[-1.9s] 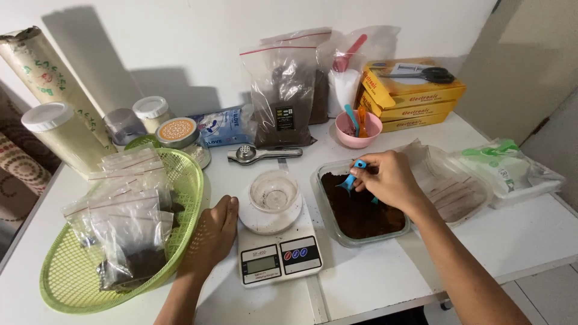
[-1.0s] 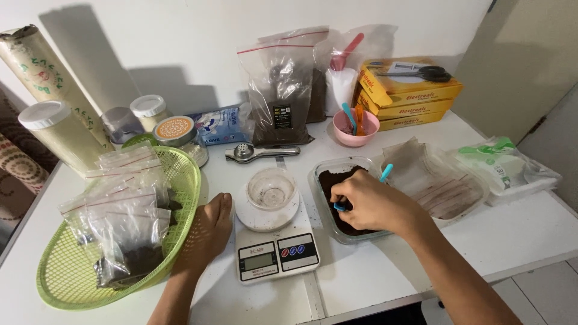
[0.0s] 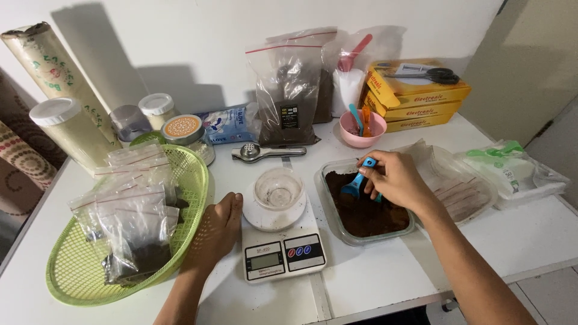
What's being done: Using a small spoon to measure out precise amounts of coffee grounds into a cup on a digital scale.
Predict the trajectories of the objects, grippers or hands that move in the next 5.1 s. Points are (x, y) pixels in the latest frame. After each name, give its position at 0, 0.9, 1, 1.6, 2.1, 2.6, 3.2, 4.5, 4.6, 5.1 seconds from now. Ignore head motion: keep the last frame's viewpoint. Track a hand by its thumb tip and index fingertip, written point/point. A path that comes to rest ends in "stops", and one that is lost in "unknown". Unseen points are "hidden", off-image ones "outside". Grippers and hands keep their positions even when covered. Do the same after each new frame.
blue measuring scoop: (358, 179) (366, 176) (368, 173) (367, 171) (368, 169) (330, 163) (292, 172) (378, 169) (374, 171) (345, 182)
left hand: (234, 186)/(232, 220) (238, 186)/(235, 220) (239, 187)/(235, 220) (237, 186)/(235, 218) (236, 185)/(234, 219) (234, 183)/(232, 218) (231, 184)/(231, 216) (240, 200)/(235, 217) stops
right hand: (363, 171)/(357, 167) (375, 165)/(372, 161) (378, 162)/(374, 159) (379, 158)/(377, 155) (379, 157)/(378, 156) (341, 149)/(342, 144) (301, 162)/(302, 159) (385, 160)/(388, 158) (382, 162)/(385, 158) (352, 189)/(353, 185)

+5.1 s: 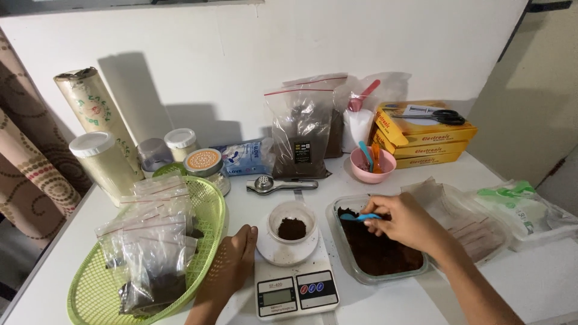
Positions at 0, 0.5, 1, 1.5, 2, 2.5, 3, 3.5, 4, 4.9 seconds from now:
blue measuring scoop: (359, 218) (366, 237) (377, 232) (379, 217) (383, 205) (342, 200) (298, 214) (370, 191) (359, 211) (359, 211)
right hand: (365, 225)/(366, 221) (380, 250)/(376, 244) (384, 237)/(376, 232) (386, 208)/(380, 204) (395, 190)/(391, 191) (357, 192)/(352, 186) (315, 228)/(313, 223) (378, 188)/(388, 171) (376, 198)/(380, 185) (387, 213)/(393, 206)

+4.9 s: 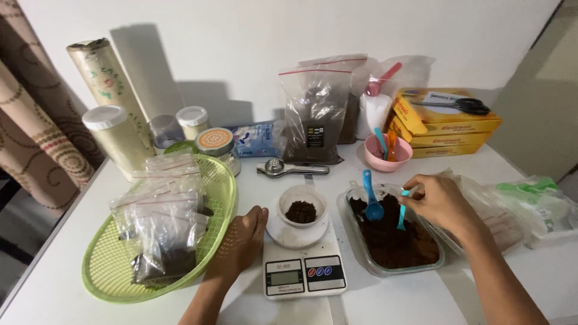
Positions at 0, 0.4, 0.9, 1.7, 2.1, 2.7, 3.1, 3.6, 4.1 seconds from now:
small turquoise spoon: (402, 212) (386, 216) (389, 214) (429, 211) (436, 210) (389, 217) (370, 226) (366, 222) (369, 221)
right hand: (399, 201)/(406, 194) (403, 197)/(408, 194) (403, 197)/(402, 212) (402, 199)/(403, 210) (402, 193)/(405, 206) (401, 191)/(403, 202) (397, 191)/(395, 200) (396, 198)/(393, 204) (394, 199)/(393, 207)

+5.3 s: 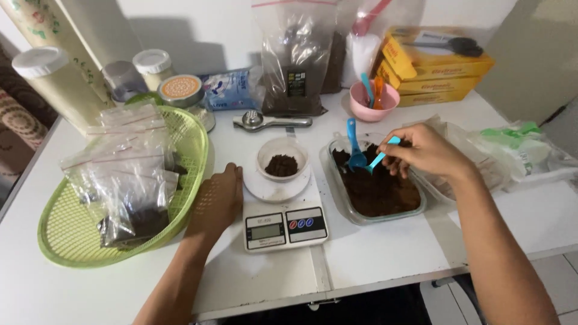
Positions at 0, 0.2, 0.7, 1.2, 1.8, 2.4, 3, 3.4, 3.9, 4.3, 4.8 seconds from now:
small turquoise spoon: (379, 158) (377, 157) (382, 150) (378, 149) (377, 135) (308, 149) (394, 126) (384, 156) (388, 152) stops
left hand: (243, 169)/(236, 185) (238, 175)/(234, 184) (230, 195)/(233, 179) (232, 221)/(229, 193) (233, 228)/(232, 200) stops
right hand: (383, 150)/(379, 154) (379, 150)/(375, 155) (386, 138)/(385, 149) (384, 135)/(382, 150) (389, 121)/(391, 132) (318, 155)/(310, 146) (410, 106)/(404, 121) (386, 136)/(393, 156) (394, 130)/(394, 149) stops

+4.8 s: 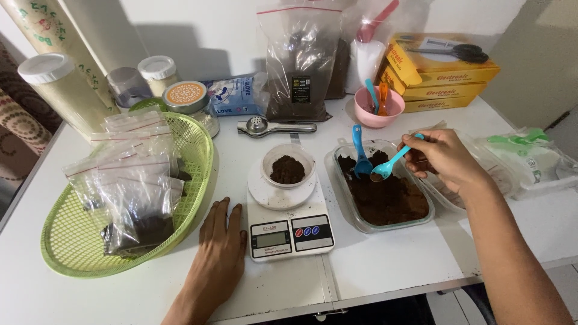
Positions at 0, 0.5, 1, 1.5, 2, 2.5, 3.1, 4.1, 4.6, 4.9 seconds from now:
small turquoise spoon: (396, 158) (358, 137) (356, 142) (404, 176) (425, 184) stops
small clear zip bag: hidden hidden hidden hidden (463, 182) (439, 150) (393, 143) (310, 190) (305, 193) (305, 196)
left hand: (242, 235)/(240, 207) (240, 236)/(240, 207) (239, 236)/(239, 208) (238, 232)/(239, 207) (238, 232)/(239, 206) (239, 229)/(237, 206) (305, 242)/(293, 187) (326, 221)/(319, 163) (323, 204)/(324, 166) (309, 204)/(313, 180)
right hand: (402, 137)/(403, 152) (375, 124)/(368, 128) (366, 134)/(360, 128) (391, 167)/(403, 181) (454, 184)/(443, 166) (457, 147)/(454, 144) (394, 150)/(410, 150) (319, 216)/(308, 201) (322, 204)/(316, 202) (322, 210)/(332, 210)

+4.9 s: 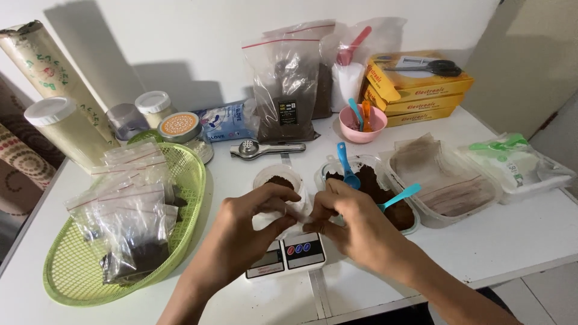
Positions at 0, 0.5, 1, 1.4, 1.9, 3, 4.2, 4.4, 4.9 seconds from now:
small turquoise spoon: (398, 197) (398, 197) (398, 197) (398, 197) (398, 197) (396, 201) (321, 168) (302, 179) (299, 184)
small clear zip bag: (289, 215) (288, 203) (285, 223) (291, 242) (300, 243) (263, 197) (242, 189) (239, 191) (244, 194)
left hand: (293, 222)/(294, 199) (286, 222)/(284, 193) (304, 237)/(297, 209) (307, 279)/(310, 198) (307, 273)/(319, 220) (281, 209)/(271, 171) (253, 193)/(244, 169) (250, 191)/(243, 173) (259, 196)/(247, 173)
right hand: (308, 227)/(316, 226) (298, 231)/(297, 216) (303, 237)/(304, 225) (304, 251)/(292, 248) (307, 262)/(305, 261) (394, 191)/(427, 190) (336, 172)/(334, 165) (313, 184)/(308, 176) (310, 185)/(304, 181)

